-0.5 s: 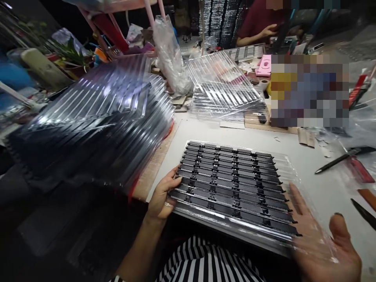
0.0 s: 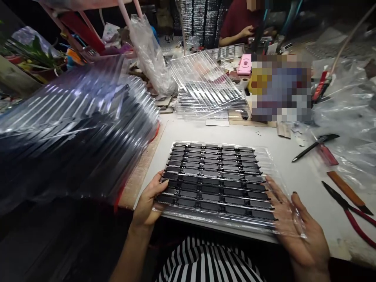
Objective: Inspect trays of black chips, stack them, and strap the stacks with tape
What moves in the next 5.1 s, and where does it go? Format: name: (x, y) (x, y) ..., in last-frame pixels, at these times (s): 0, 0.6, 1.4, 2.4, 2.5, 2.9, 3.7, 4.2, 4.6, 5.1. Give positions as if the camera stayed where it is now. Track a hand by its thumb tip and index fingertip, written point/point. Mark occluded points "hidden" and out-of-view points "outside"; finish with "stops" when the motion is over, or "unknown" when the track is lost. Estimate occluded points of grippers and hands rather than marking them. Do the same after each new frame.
clear tray of black chips: (222, 182) (221, 174) (221, 173) (219, 171) (220, 172) (220, 167) stops
left hand: (170, 181)/(172, 168) (164, 177)/(166, 164) (170, 180)/(168, 162) (168, 181)/(171, 170) (169, 182)/(171, 171) (163, 178)/(165, 163) (162, 183)/(168, 168) (161, 183)/(165, 168) (160, 185)/(163, 181) (161, 183)/(164, 187)
right hand: (291, 194)/(272, 180) (299, 191)/(277, 175) (290, 191)/(274, 175) (289, 197)/(272, 181) (288, 196)/(272, 182) (293, 192)/(274, 178) (296, 194)/(274, 182) (293, 194)/(272, 181) (303, 195)/(279, 186) (307, 201)/(279, 194)

